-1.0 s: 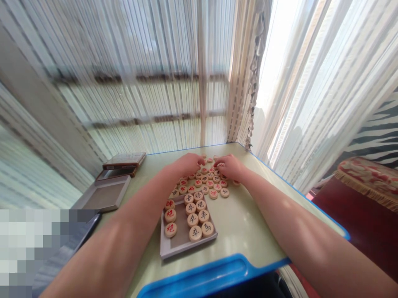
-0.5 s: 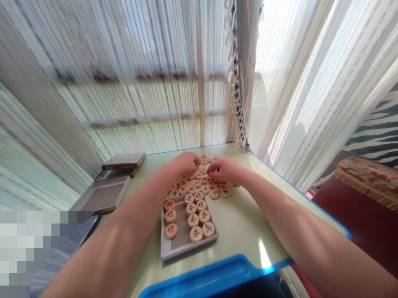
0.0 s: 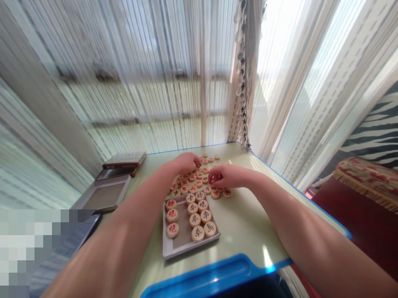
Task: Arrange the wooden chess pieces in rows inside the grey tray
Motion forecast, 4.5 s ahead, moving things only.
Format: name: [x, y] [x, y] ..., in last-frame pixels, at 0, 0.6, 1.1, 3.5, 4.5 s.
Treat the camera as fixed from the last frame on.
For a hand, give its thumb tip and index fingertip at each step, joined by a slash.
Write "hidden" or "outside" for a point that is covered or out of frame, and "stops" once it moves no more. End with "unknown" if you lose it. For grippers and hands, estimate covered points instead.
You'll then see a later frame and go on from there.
right hand: [215, 186]/[210, 184] [222, 188]/[217, 186] [223, 184]/[217, 183] [227, 165]/[223, 162] [210, 161]/[205, 160]

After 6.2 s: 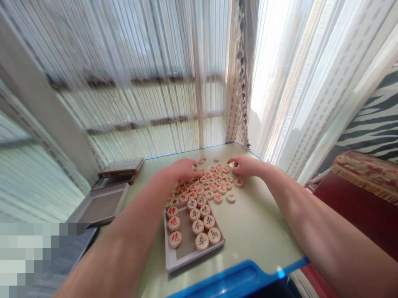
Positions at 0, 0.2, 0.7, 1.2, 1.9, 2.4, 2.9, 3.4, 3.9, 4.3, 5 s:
round wooden chess piece: [216, 160] [216, 160] [216, 160] [216, 161] [227, 163] [227, 162] hidden hidden hidden hidden hidden
left hand: [202, 174]/[197, 168] [200, 176]/[197, 169] [198, 177]/[194, 172] [200, 171]/[196, 174] [194, 174]/[196, 174] [191, 174]/[195, 173] [188, 175]/[195, 172] [187, 175]/[196, 173] [187, 175]/[194, 173] [169, 165]/[177, 165] [173, 185]/[178, 181]
right hand: [234, 171]/[228, 165] [234, 171]/[228, 167] [232, 164]/[226, 165] [216, 165]/[214, 159] [227, 161]/[226, 162] [225, 163]/[225, 162] [225, 161]/[225, 163] [209, 174]/[208, 176] [219, 168]/[219, 170] [218, 164]/[215, 169] [232, 187]/[225, 184]

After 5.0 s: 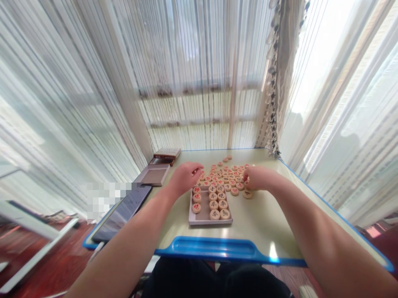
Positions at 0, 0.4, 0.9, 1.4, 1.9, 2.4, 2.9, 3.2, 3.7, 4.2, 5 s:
round wooden chess piece with red chariot character: hidden hidden [200, 195] [196, 201] [196, 199] [196, 202] [196, 204] hidden hidden hidden [198, 206]
left hand: [200, 171]/[204, 169] [199, 167]/[202, 165] [191, 188]/[193, 191] [187, 201]/[194, 198] [193, 203]/[195, 197] [191, 200]/[197, 199] [181, 202]/[194, 202] [185, 203]/[195, 205] [183, 203]/[193, 204] [181, 189]/[189, 188] [199, 174]/[204, 178]
right hand: [250, 186]/[245, 183] [228, 173]/[229, 172] [198, 202]/[200, 196] [195, 206]/[197, 198] [193, 206]/[194, 205] [193, 209]/[190, 199] [194, 208]/[197, 205] [194, 208]/[196, 204] [193, 208]/[197, 207] [197, 206]/[199, 205] [207, 173]/[208, 178]

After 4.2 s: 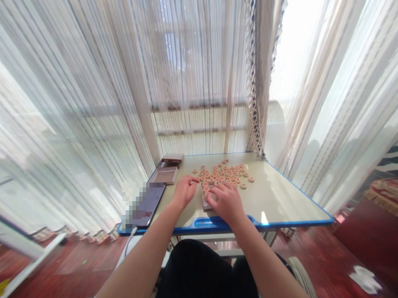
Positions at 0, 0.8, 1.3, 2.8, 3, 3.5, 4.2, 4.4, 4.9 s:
round wooden chess piece with red chariot character: hidden hidden hidden [208, 163] [209, 163] [210, 164] [209, 197] [208, 198] hidden
left hand: [194, 184]/[200, 183] [204, 174]/[208, 177] [204, 173]/[211, 174] [209, 166]/[209, 162] [209, 166]/[209, 163] [210, 167]/[210, 165] [199, 195]/[202, 192] [201, 197]/[203, 193] [207, 203]/[209, 201]
right hand: [210, 194]/[210, 194] [211, 172]/[212, 177] [208, 173]/[210, 172] [210, 164]/[208, 162] [209, 163]/[209, 162] [210, 165]/[211, 166] [211, 199]/[211, 196] [211, 201]/[211, 197] [209, 203]/[209, 201]

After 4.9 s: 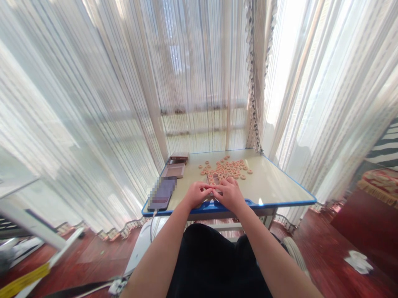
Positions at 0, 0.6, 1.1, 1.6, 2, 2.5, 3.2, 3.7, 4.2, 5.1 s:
left hand: [213, 190]/[214, 189] [213, 191]/[214, 191] [211, 192]/[215, 191] [211, 191]/[214, 192] [211, 192]/[214, 192] [210, 190]/[212, 188] [207, 188]/[210, 186] [204, 188]/[208, 185] [203, 185]/[203, 175] [207, 158]/[209, 157]
right hand: [214, 190]/[214, 189] [216, 191]/[216, 194] [217, 189]/[217, 191] [216, 189]/[216, 192] [217, 189]/[218, 193] [216, 188]/[217, 179] [213, 190]/[214, 181] [214, 190]/[214, 182] [217, 189]/[215, 183] [227, 177]/[223, 173]

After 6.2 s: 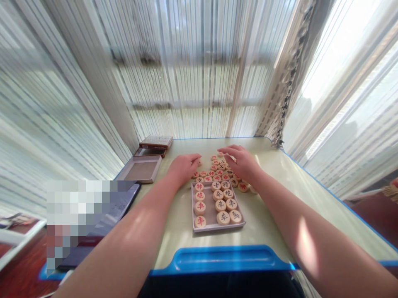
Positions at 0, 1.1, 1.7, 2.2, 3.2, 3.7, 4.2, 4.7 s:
left hand: [199, 160]/[201, 157] [195, 168]/[204, 167] [193, 168]/[208, 165] [195, 172]/[209, 175] [198, 168]/[197, 168] [193, 160]/[192, 159] [191, 159]/[192, 158] [191, 163]/[193, 162]
right hand: [227, 156]/[218, 152] [218, 170]/[211, 170] [216, 175]/[213, 173] [217, 174]/[215, 171] [227, 161]/[229, 159] [238, 155]/[237, 152] [234, 158]/[233, 155] [232, 162]/[231, 162]

